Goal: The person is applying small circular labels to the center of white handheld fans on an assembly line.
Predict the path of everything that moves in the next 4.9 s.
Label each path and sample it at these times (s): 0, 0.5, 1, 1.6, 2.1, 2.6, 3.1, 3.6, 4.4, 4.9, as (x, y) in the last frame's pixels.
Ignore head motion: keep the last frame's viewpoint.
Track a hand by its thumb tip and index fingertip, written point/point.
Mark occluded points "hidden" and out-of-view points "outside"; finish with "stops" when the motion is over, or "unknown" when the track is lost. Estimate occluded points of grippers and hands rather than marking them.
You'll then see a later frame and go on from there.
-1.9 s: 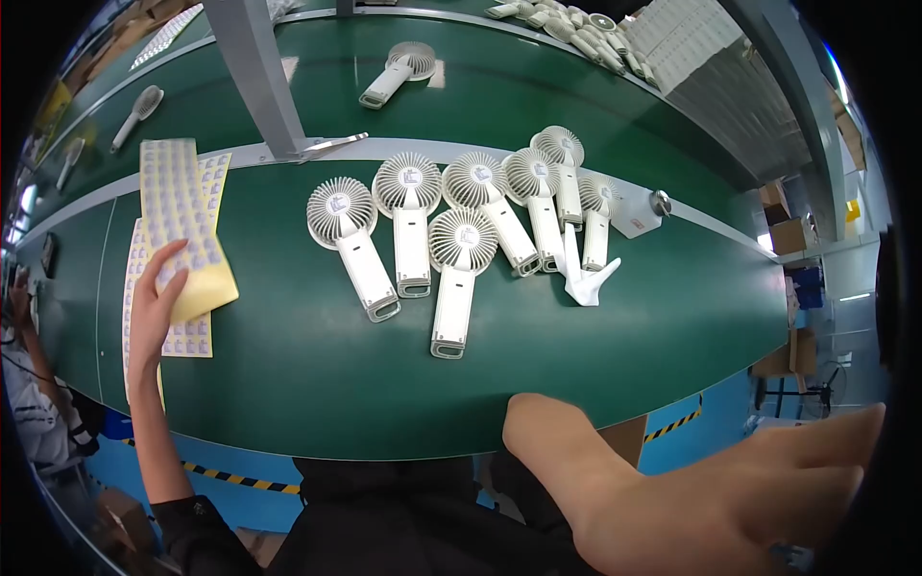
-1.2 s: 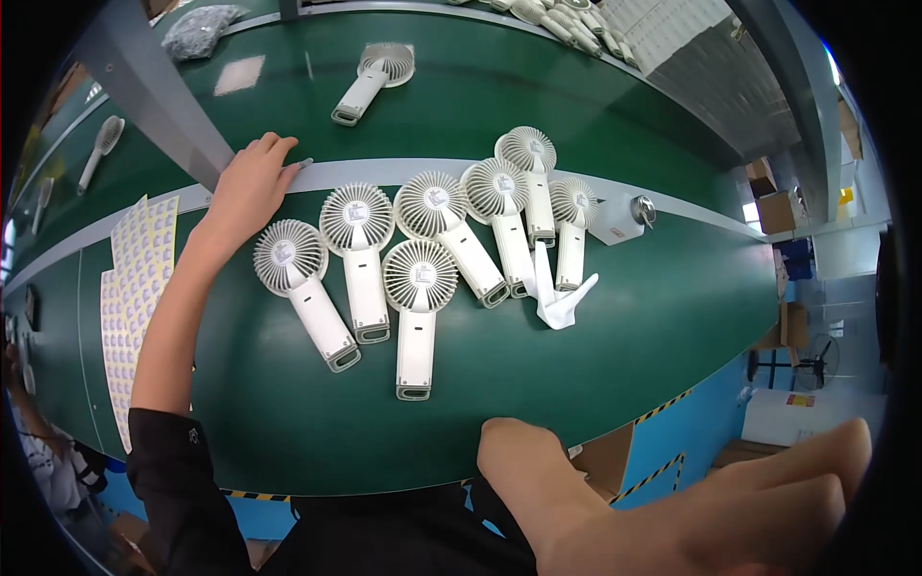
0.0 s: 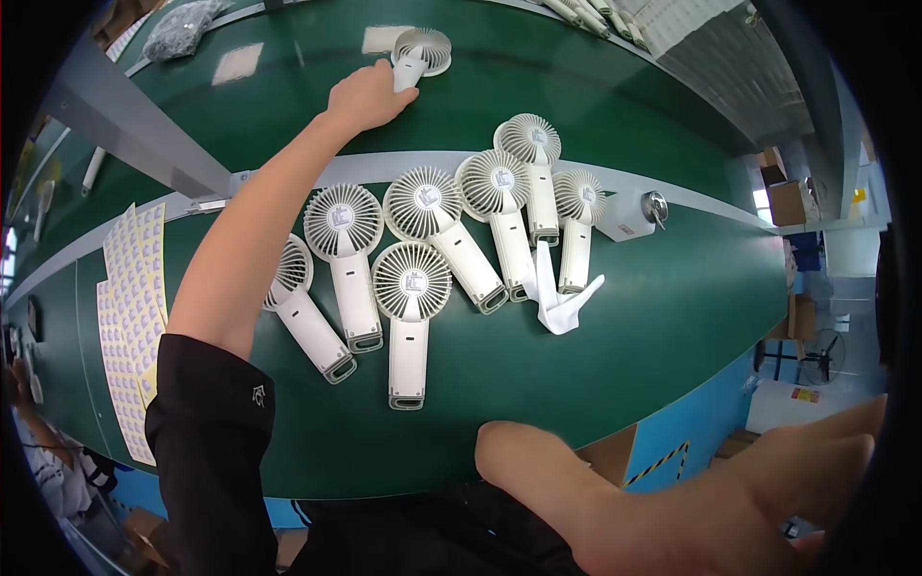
yellow-backed label sheet: (127, 281) (127, 281) (127, 281) (141, 299) (134, 281) (119, 271) (107, 284) (114, 274) stops
white handheld fan: (413, 65) (213, 178) (218, 323) (207, 337) (218, 340) (209, 316) (199, 319) (201, 314) (208, 310) (210, 308)
left hand: (416, 92)/(381, 84) (225, 228)/(201, 212) (214, 354)/(200, 356) (158, 352)/(129, 336) (107, 297)/(120, 272) (113, 291)/(114, 268) (114, 303)/(116, 286) (119, 298)/(122, 281) stops
right hand: (547, 494)/(635, 511) (590, 507)/(678, 529) unknown

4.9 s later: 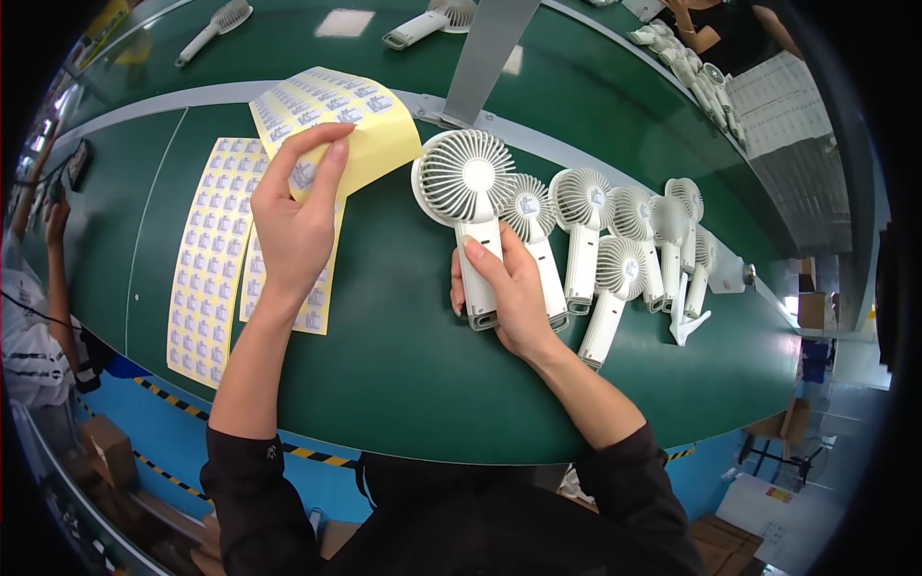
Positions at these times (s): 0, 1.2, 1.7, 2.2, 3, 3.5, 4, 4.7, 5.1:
yellow-backed label sheet: (334, 122) (364, 138) (342, 146) (347, 133) (365, 128) (364, 132) (379, 151) (390, 147) (391, 145)
white handheld fan: (473, 216) (744, 425) (710, 496) hidden hidden hidden hidden hidden hidden
white handheld fan: (432, 22) (432, 22) (432, 22) (432, 22) (546, 30) (746, 134) (557, 240) (540, 243) (550, 234)
left hand: (340, 147)/(347, 133) (364, 187)/(368, 172) (337, 175)/(338, 158) (348, 186)/(350, 175) (375, 198)/(378, 186) (366, 190)/(370, 179) (380, 206)/(384, 191) (382, 214)/(389, 201) (385, 219)/(390, 205)
right hand: (468, 242)/(463, 237) (739, 435)/(730, 425) (707, 494)/(703, 492) (639, 476)/(638, 475) (487, 45)/(520, 63) (604, 98)/(592, 105) (506, 271)/(498, 252) (502, 279)/(496, 257) (507, 273)/(504, 255)

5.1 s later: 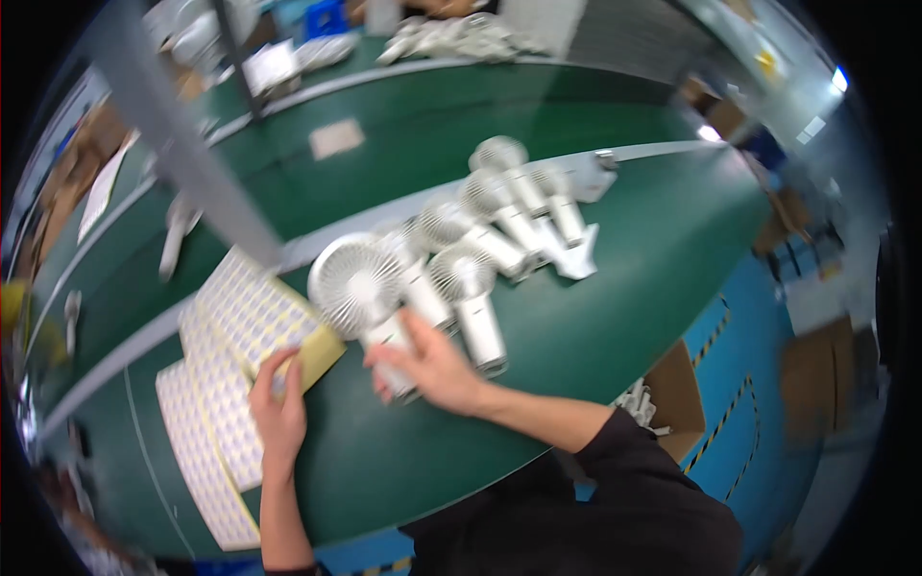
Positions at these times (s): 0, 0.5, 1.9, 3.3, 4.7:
yellow-backed label sheet: (264, 317) (257, 324) (235, 334) (253, 315) (256, 313)
white handheld fan: (372, 312) (361, 322) (332, 375) hidden hidden
white handheld fan: (177, 230) (177, 230) (177, 230) (177, 230) (367, 283)
left hand: (293, 364)/(293, 351) (292, 363)/(289, 347) (266, 357)/(264, 336) (292, 357)/(288, 339) (296, 354)/(296, 336)
right hand: (378, 350)/(376, 336) (385, 339)/(373, 338) (381, 398)/(373, 388) (693, 310)/(696, 307) (393, 295)/(377, 286)

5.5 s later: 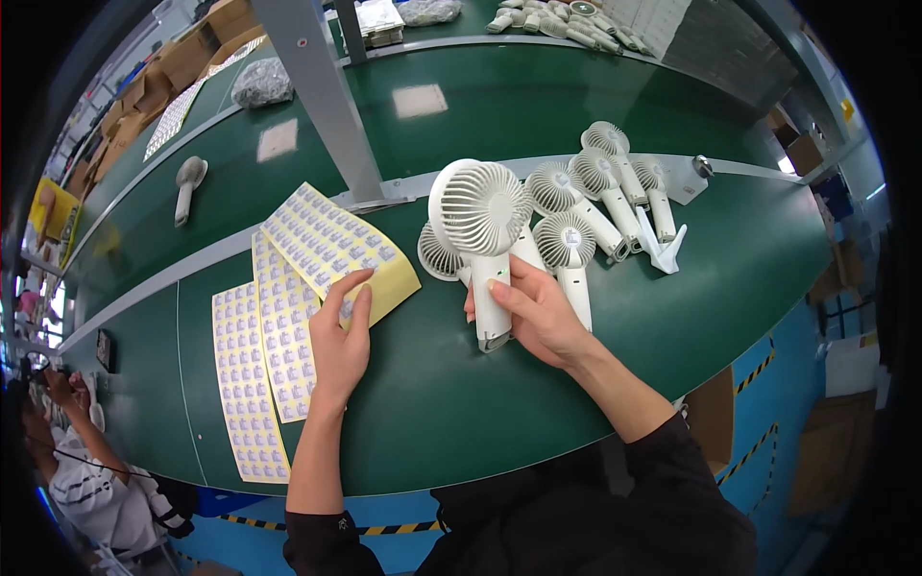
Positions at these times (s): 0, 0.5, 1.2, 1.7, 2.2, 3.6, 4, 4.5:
yellow-backed label sheet: (339, 248) (337, 251) (352, 260) (353, 263) (343, 263) (297, 261) (309, 258) (326, 259)
white handheld fan: (484, 245) (484, 250) (451, 280) (401, 337) (399, 341) (418, 324) (421, 316) (403, 366)
left hand: (365, 291)/(367, 275) (364, 293)/(367, 274) (385, 315)/(382, 277) (439, 351)/(444, 347) (431, 350)/(414, 312) (275, 287)/(293, 267) (301, 283)/(298, 259) (348, 292)/(337, 275)
right hand: (492, 285)/(468, 265) (493, 290)/(467, 271) (479, 300)/(442, 301) (427, 381)/(412, 369) (421, 389)/(413, 376) (439, 349)/(447, 313) (437, 354)/(444, 321) (412, 357)/(422, 340)

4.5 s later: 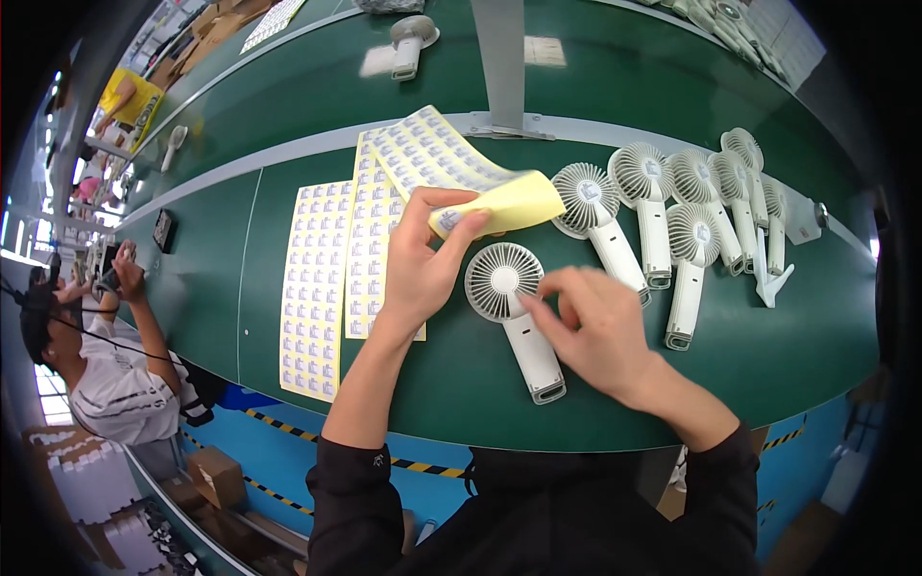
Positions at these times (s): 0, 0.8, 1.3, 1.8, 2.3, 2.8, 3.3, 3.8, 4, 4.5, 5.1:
yellow-backed label sheet: (461, 173) (436, 168) (437, 169) (439, 174) (437, 171) (410, 164) (420, 162) (418, 160) (417, 160) (430, 159) (419, 154)
white handheld fan: (516, 312) (516, 312) (516, 312) (516, 312) (516, 312) (534, 289) (453, 58) (564, 51) stops
white handheld fan: (409, 45) (409, 45) (409, 45) (409, 45) (409, 45) (409, 45) (409, 45) (533, 37) (572, 56) (622, 154) (558, 207)
left hand: (477, 215)/(468, 194) (511, 228)/(489, 190) (510, 225)/(488, 190) (509, 225)/(487, 191) (507, 223)/(488, 192) (463, 200)/(454, 182) (472, 202)/(464, 184) (483, 205)/(475, 188) (473, 207)/(466, 187) (465, 210)/(482, 193) (455, 210)/(470, 189)
right hand: (529, 307)/(547, 292) (515, 284)/(521, 272) (519, 283)/(523, 270) (519, 284)/(523, 271) (512, 276)/(521, 255) (565, 328)/(593, 288) (521, 62)/(522, 66) (552, 46)/(560, 51) (573, 65)/(576, 72) (617, 191)/(608, 187) (555, 272)/(548, 235)

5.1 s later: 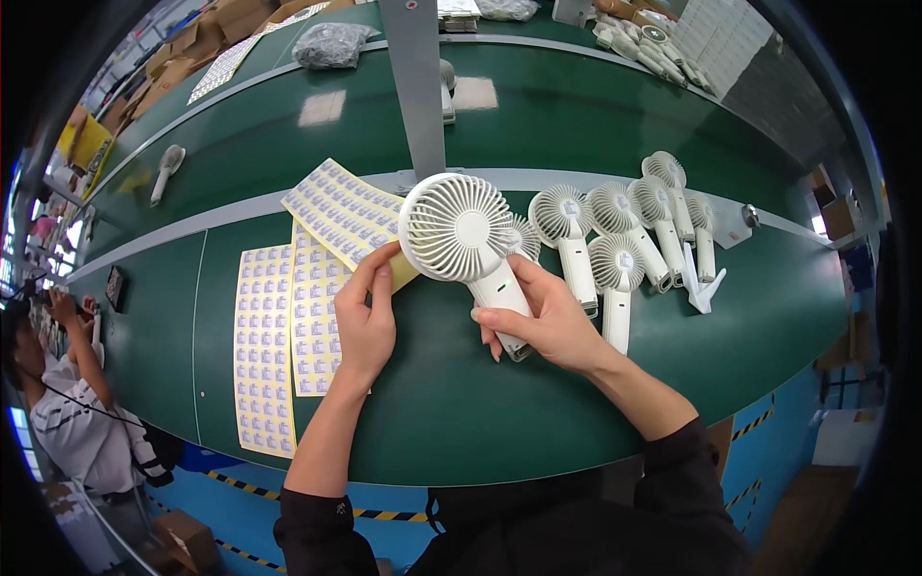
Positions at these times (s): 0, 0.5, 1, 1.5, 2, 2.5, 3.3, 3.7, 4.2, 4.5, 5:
yellow-backed label sheet: (349, 216) (343, 211) (353, 214) (405, 230) (394, 229) (364, 228) (363, 229) (365, 229) (355, 229) stops
white handheld fan: (475, 259) (463, 276) (470, 296) (456, 350) (456, 350) (456, 350) (456, 350) (456, 350) (479, 332) (545, 142) (451, 93)
left hand: (385, 268)/(398, 246) (377, 265)/(384, 241) (381, 255)/(363, 225) (423, 290)/(416, 265) (411, 279)/(412, 257) (433, 282)/(397, 221) (432, 274)/(394, 220) (431, 275)/(396, 221) (397, 258)/(374, 223) (397, 249)/(376, 219) (393, 262)/(379, 228)
right hand: (481, 318)/(473, 284) (468, 336)/(473, 300) (480, 334)/(500, 289) (461, 250)/(468, 211) (448, 267)/(434, 242) (441, 316)/(445, 308) (443, 316)/(448, 307) (438, 311)/(441, 297) (482, 362)/(492, 299) (541, 144)/(569, 126) (477, 142)/(483, 128)

